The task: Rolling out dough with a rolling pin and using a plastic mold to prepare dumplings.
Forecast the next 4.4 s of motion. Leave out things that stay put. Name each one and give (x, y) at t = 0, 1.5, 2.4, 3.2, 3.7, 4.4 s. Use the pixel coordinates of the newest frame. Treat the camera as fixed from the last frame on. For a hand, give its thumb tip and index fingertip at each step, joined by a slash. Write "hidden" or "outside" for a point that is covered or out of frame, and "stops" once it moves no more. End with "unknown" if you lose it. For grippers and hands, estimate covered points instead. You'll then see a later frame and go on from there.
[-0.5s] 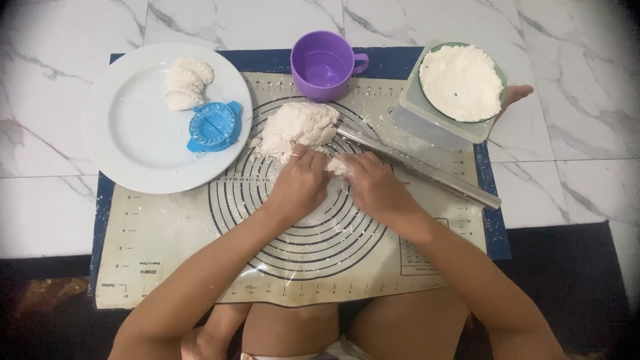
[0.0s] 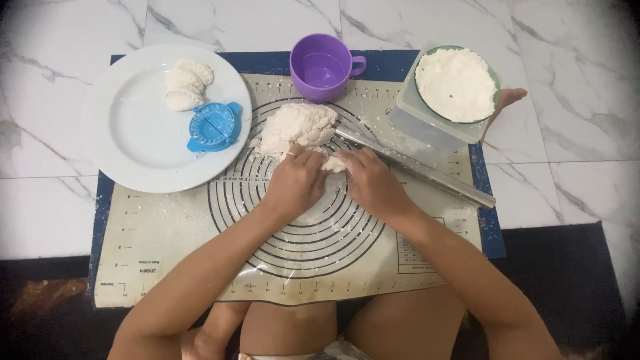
left hand: (329, 169)/(323, 163) (324, 177)/(323, 164) (328, 176)/(325, 166) (327, 172)/(326, 157) (331, 190)/(326, 163) (328, 177)/(322, 164)
right hand: (345, 164)/(336, 153) (336, 172)/(334, 160) (366, 182)/(347, 159) (355, 185)/(345, 161) (345, 186)/(336, 158) (335, 177)/(328, 157)

